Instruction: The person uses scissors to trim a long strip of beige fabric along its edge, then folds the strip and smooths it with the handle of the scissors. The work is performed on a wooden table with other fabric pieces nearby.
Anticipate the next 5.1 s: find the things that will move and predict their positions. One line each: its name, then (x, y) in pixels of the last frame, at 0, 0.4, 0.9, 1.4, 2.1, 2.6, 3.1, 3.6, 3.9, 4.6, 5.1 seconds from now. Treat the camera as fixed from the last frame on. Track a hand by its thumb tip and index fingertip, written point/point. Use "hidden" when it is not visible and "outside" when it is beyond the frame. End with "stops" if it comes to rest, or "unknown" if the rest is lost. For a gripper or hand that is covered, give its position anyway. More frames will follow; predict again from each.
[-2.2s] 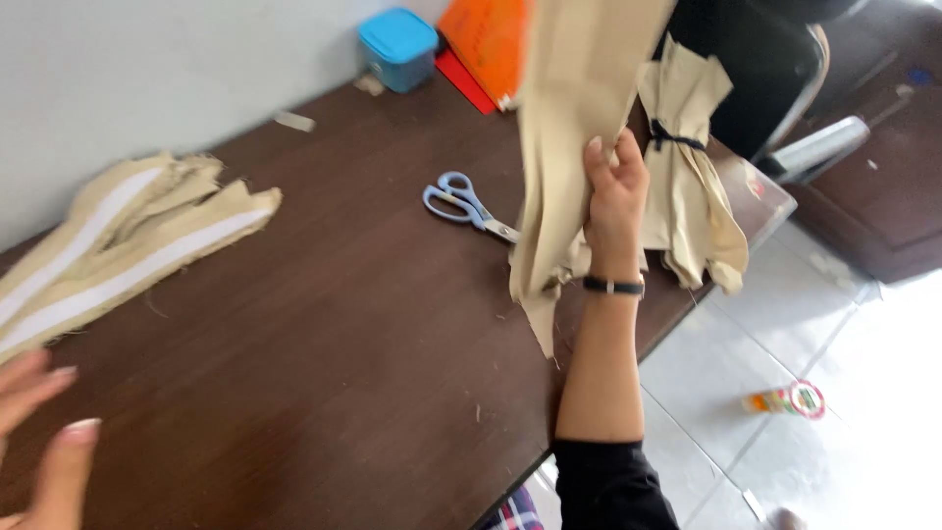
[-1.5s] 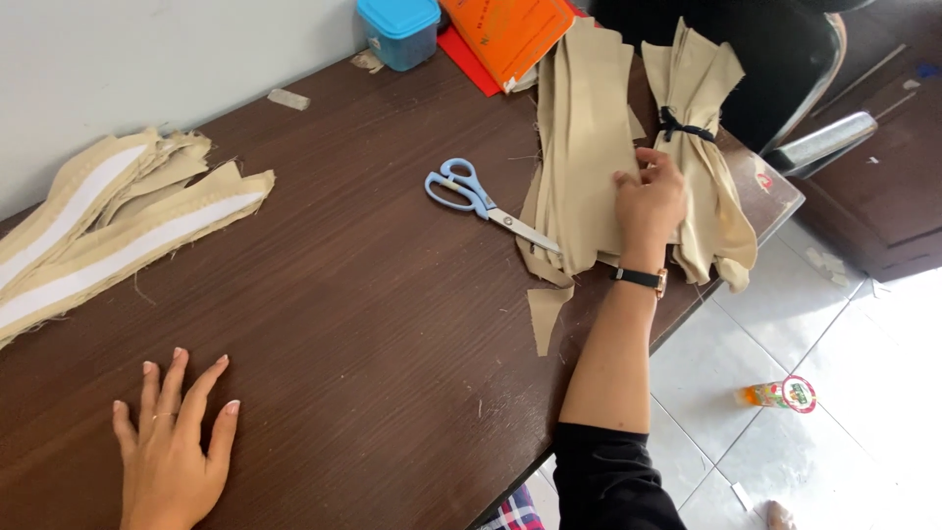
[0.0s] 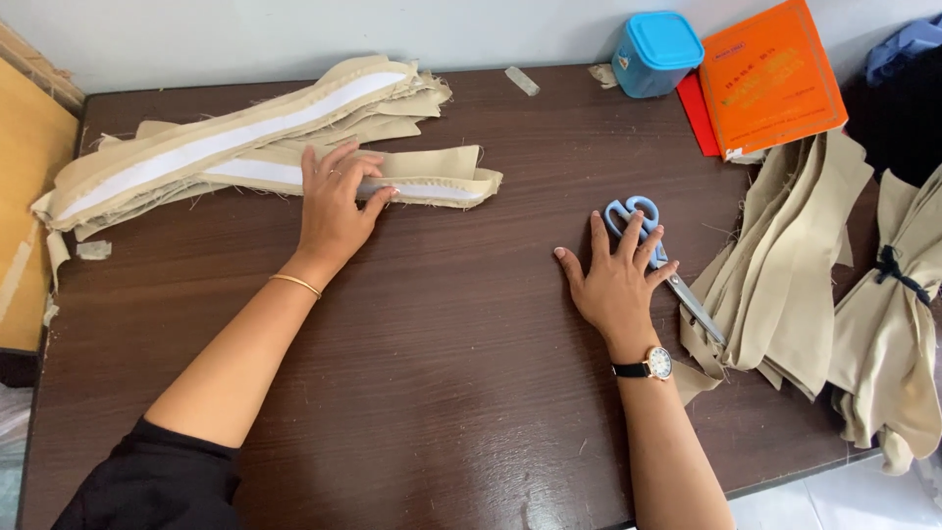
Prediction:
blue-handled scissors: (667, 272) (667, 272) (667, 272) (667, 272) (628, 293) (508, 412) (546, 428) (507, 464) (518, 504) outside outside
beige fabric strip with white band: (302, 175) (297, 179) (283, 56) (224, 174) (269, 246) (272, 263) (239, 279) (223, 311) (192, 331) (165, 351) (196, 385)
left hand: (396, 188)/(377, 182) (399, 202)/(381, 178) (334, 7)/(295, 22) (103, 23)/(62, 64) (360, 341)/(299, 343) (379, 369)/(302, 361) (333, 392)/(335, 361) (337, 439)/(384, 347) (350, 456)/(378, 404) (347, 461)/(379, 409) (385, 445)/(424, 385)
right hand: (557, 249)/(596, 216) (560, 249)/(596, 218) (559, 253)/(597, 218) (556, 252)/(591, 216) (540, 263)/(567, 247) (448, 512)/(445, 495) (513, 523)/(549, 501) outside outside outside outside

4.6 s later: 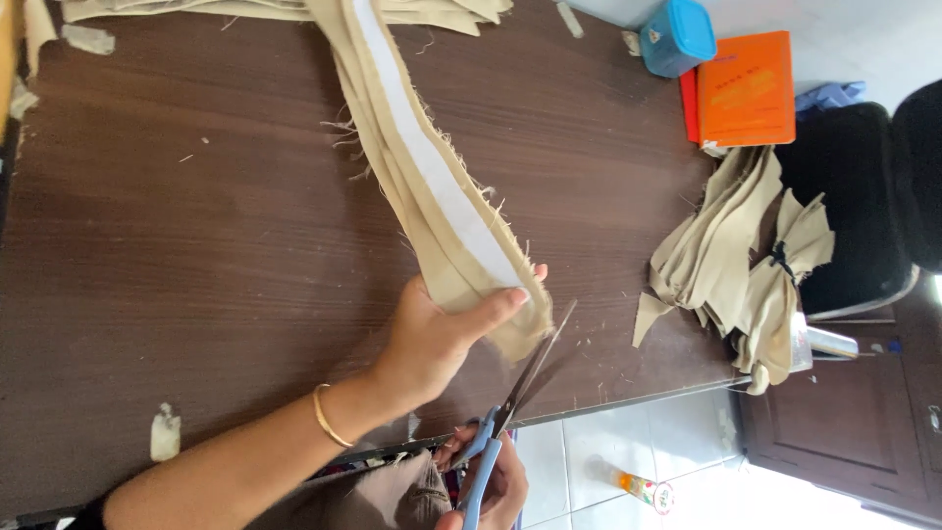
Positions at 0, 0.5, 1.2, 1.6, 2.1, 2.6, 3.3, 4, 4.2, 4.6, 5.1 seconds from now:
blue-handled scissors: (503, 412) (524, 419) (502, 410) (496, 408) (490, 408) stops
beige fabric strip with white band: (412, 155) (456, 186) (412, 181) (402, 182) (405, 183) (403, 191) (395, 189) (399, 192) (400, 193) (402, 191) (411, 189)
left hand: (520, 298)/(529, 266) (579, 282)/(592, 246) (538, 285)/(546, 231) (528, 276)/(547, 239) (531, 273)/(531, 211) (518, 284)/(524, 240) (502, 306)/(515, 261) (500, 303)/(509, 256) (499, 300)/(512, 257) (492, 301)/(510, 257) (496, 309)/(514, 269)
right hand: (453, 513)/(486, 428) (482, 518)/(474, 450) (448, 505)/(456, 447) (435, 479)/(449, 446) (428, 449)/(444, 451) (438, 488)/(441, 457) (440, 481)/(445, 450) (440, 449)/(447, 464) (437, 451)/(445, 469) (438, 459)/(450, 478) (449, 474)/(455, 471)

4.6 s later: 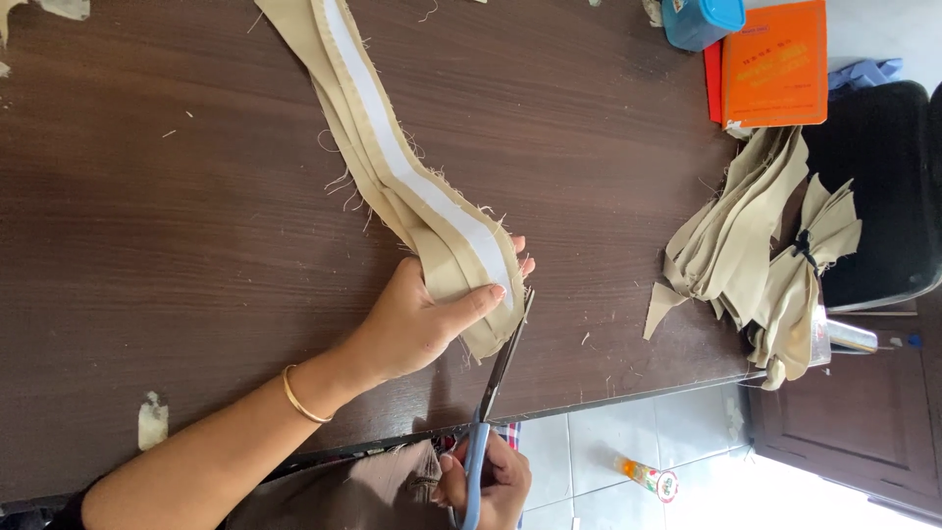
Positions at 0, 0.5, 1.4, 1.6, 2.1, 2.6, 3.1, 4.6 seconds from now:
blue-handled scissors: (487, 400) (494, 402) (489, 401) (489, 401) (486, 401) (484, 403) (502, 413) (502, 422)
beige fabric strip with white band: (400, 169) (411, 167) (410, 167) (409, 165) (408, 165) (413, 167) (430, 169) (426, 175)
left hand: (498, 291)/(518, 243) (502, 300)/(522, 256) (503, 297)/(521, 252) (501, 297)/(519, 247) (500, 302)/(520, 250) (500, 309)/(520, 256) (500, 321)/(524, 255) (492, 337)/(501, 251)
right hand: (439, 453)/(451, 472) (450, 471)/(457, 465) (444, 452)/(452, 466) (443, 454)/(454, 470) (441, 453)/(450, 472) (439, 456)/(455, 475) (478, 491)/(473, 482) (481, 500)/(476, 496)

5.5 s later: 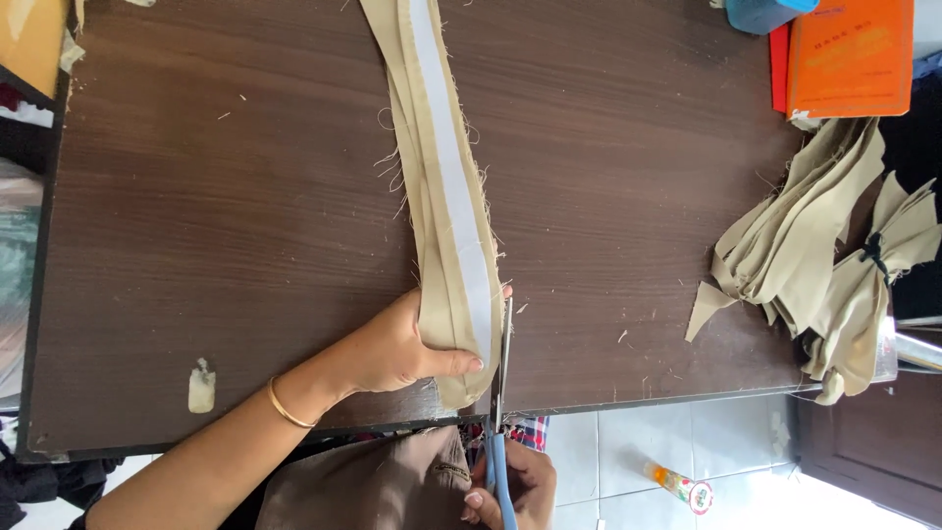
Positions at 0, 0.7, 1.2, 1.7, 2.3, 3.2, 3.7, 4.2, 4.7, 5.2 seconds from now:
blue-handled scissors: (497, 412) (493, 412) (494, 409) (488, 405) (493, 402) (493, 409) (503, 395) (501, 402) (544, 366) (521, 391)
beige fabric strip with white band: (445, 184) (436, 175) (439, 181) (439, 180) (450, 193) (456, 208) (459, 213) (463, 213) (465, 221) (453, 254)
left hand: (480, 366)/(504, 285) (472, 308)/(493, 273) (474, 323)/(500, 282) (472, 322)/(497, 273) (476, 335)/(494, 315) (481, 344)/(508, 293) (483, 351)/(509, 305) (487, 357)/(514, 299) (487, 354)/(511, 298) (452, 277)/(469, 253)
right hand: (463, 487)/(472, 484) (461, 491)/(471, 488) (458, 491)/(469, 482) (446, 473)/(463, 480) (456, 476)/(471, 471) (456, 460)/(470, 465) (478, 472)/(475, 457) (466, 458)/(477, 462) (475, 417)/(492, 408) (452, 444)/(474, 436)

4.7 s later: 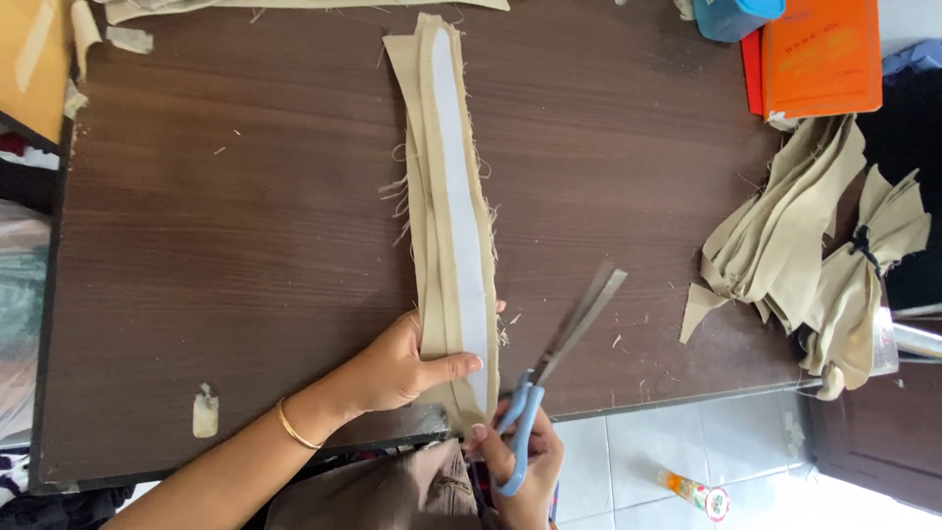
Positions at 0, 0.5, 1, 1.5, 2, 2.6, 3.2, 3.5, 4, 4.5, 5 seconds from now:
blue-handled scissors: (540, 372) (519, 398) (492, 402) (487, 402) (488, 399) (488, 399) (491, 399) (489, 403) (504, 389) (511, 394) (482, 421)
beige fabric strip with white band: (455, 236) (445, 267) (434, 249) (433, 245) (429, 242) (445, 241) (454, 245) (457, 248) (476, 260) (479, 259) (435, 291)
left hand: (481, 362)/(502, 307) (443, 289)/(460, 266) (445, 301)/(457, 258) (448, 308)/(471, 263) (443, 308)/(466, 264) (457, 321)/(471, 296) (462, 326)/(476, 303) (463, 327)/(478, 309) (474, 344)/(488, 317) (479, 351)/(493, 329) (438, 293)/(452, 260)
right hand: (475, 426)/(492, 416) (453, 454)/(475, 446) (463, 505)/(453, 464) (455, 510)/(458, 482) (447, 500)/(464, 479) (457, 511)/(457, 487) (440, 485)/(462, 477) (442, 482)/(457, 482) (458, 475)/(489, 473) (472, 487)/(480, 461) (432, 480)/(435, 460)

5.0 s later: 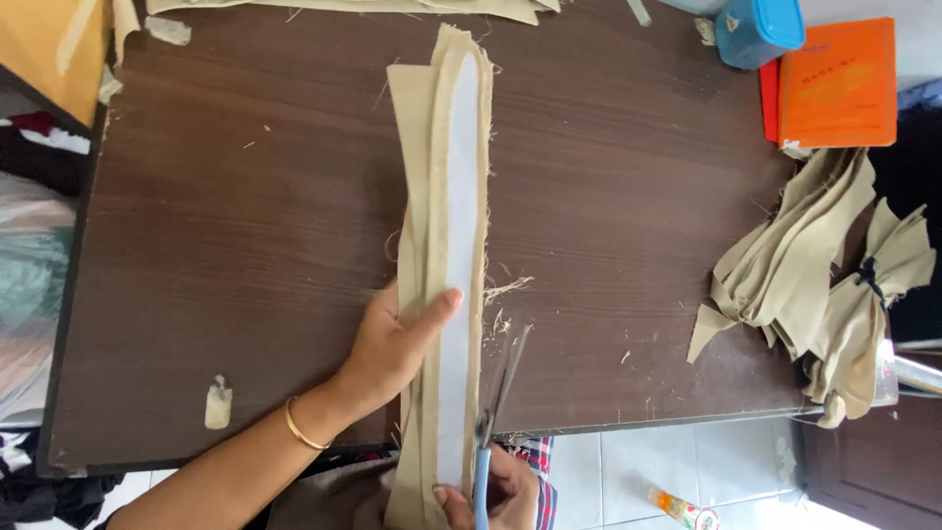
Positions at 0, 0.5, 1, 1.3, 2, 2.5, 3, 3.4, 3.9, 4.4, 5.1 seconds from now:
blue-handled scissors: (487, 427) (474, 420) (469, 416) (473, 415) (481, 397) (484, 394) (484, 384) (494, 384) (498, 380) (485, 399) (494, 343)
beige fabric strip with white band: (449, 294) (446, 307) (440, 307) (441, 309) (452, 319) (458, 327) (457, 330) (467, 338) (470, 342) (458, 337) (449, 331)
left hand: (456, 297)/(468, 265) (456, 298)/(460, 266) (453, 298)/(457, 267) (453, 300)/(458, 268) (465, 310)/(472, 279) (471, 320)/(477, 289) (470, 323)/(478, 298) (480, 335)/(485, 290) (483, 338)/(490, 294) (494, 249)/(499, 223) (469, 247)/(475, 224)
right hand: (435, 484)/(439, 464) (445, 512)/(477, 452) (425, 512)/(464, 504) (436, 506)/(474, 509) (438, 490)/(468, 485) (458, 489)/(440, 454) (439, 477)/(476, 477) (461, 482)/(468, 472) (461, 477)/(463, 457) (430, 460)/(462, 470) (458, 444)/(490, 376)

